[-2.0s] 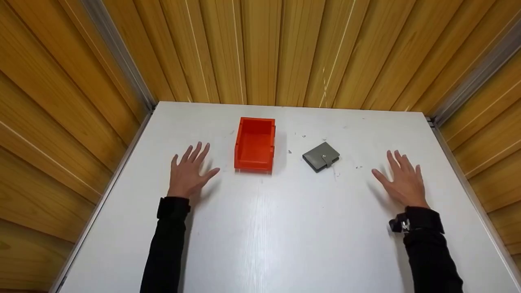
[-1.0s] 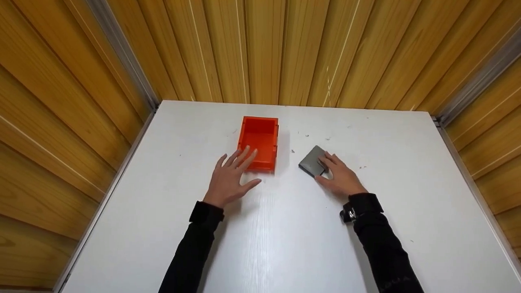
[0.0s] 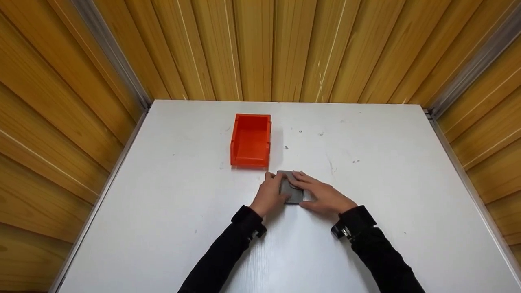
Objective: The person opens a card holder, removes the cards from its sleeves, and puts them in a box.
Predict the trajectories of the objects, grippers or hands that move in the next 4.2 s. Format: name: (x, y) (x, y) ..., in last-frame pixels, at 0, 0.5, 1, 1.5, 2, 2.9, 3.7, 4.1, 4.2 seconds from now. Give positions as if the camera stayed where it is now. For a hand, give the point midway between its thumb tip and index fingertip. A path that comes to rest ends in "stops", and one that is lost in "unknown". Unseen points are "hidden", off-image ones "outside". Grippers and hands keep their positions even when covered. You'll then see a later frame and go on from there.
gray card holder: (291, 187) (289, 188) (292, 187) (298, 181) (284, 190) (282, 189) (270, 191) stops
left hand: (293, 189) (291, 186) (299, 182) (304, 182) (285, 182) (283, 181) (252, 180) (250, 186) (250, 186)
right hand: (299, 195) (297, 191) (301, 190) (303, 193) (311, 193) stops

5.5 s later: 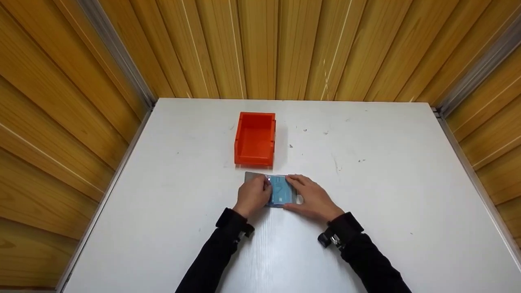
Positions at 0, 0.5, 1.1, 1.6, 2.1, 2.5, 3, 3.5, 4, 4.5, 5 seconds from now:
teal VIP card: (280, 190) (281, 190) (280, 190) (276, 190) (270, 189) (266, 187) (259, 158) (253, 137) (259, 141) (264, 147) (265, 149)
left hand: (275, 190) (276, 190) (277, 188) (272, 189) (267, 187) (264, 184) (257, 157) (252, 135) (258, 138) (262, 143) (260, 148)

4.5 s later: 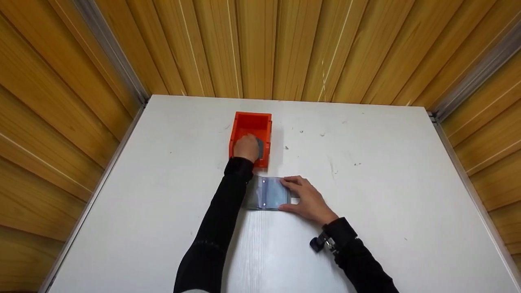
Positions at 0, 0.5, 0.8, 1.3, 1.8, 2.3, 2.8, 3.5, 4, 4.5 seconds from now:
left hand: (257, 144) (255, 149) (255, 150) (255, 141) (257, 195) (258, 199) (257, 185) (258, 197) (258, 197) (268, 195)

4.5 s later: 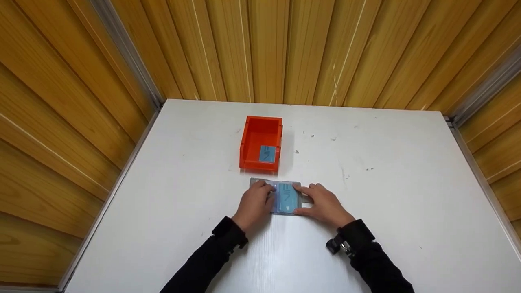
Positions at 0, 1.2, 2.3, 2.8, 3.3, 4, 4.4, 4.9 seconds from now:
teal VIP card: (287, 198) (287, 198) (287, 199) (287, 198) (287, 198) (278, 196) (268, 190) (259, 147)
left hand: (278, 198) (283, 188) (281, 199) (284, 203) (284, 203) (274, 201) (265, 194) (258, 154)

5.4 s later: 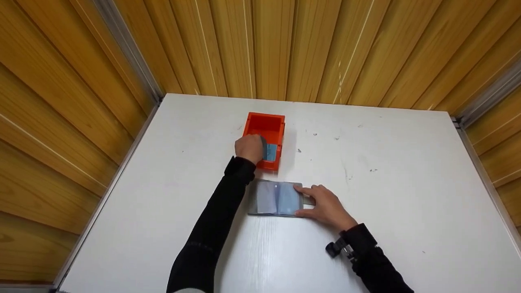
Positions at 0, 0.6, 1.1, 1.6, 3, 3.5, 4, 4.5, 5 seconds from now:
left hand: (262, 149) (262, 156) (255, 150) (269, 200) (272, 198) (270, 199) (276, 202) (283, 197) (284, 206)
right hand: (299, 203) (299, 203) (299, 203) (299, 203) (283, 209) (295, 204) (299, 204) stops

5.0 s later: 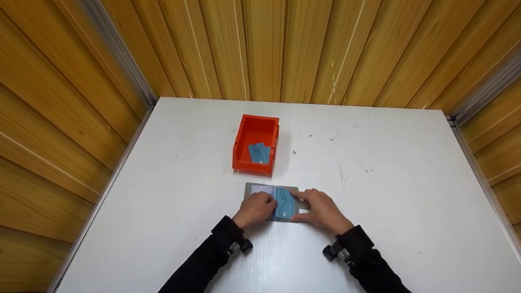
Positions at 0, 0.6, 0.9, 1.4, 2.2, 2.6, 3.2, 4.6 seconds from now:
teal VIP card: (284, 203) (276, 201) (264, 198) (253, 180) (256, 150) (261, 151) stops
left hand: (280, 209) (272, 207) (260, 203) (250, 186) (255, 160) (260, 158) (258, 159) (264, 198)

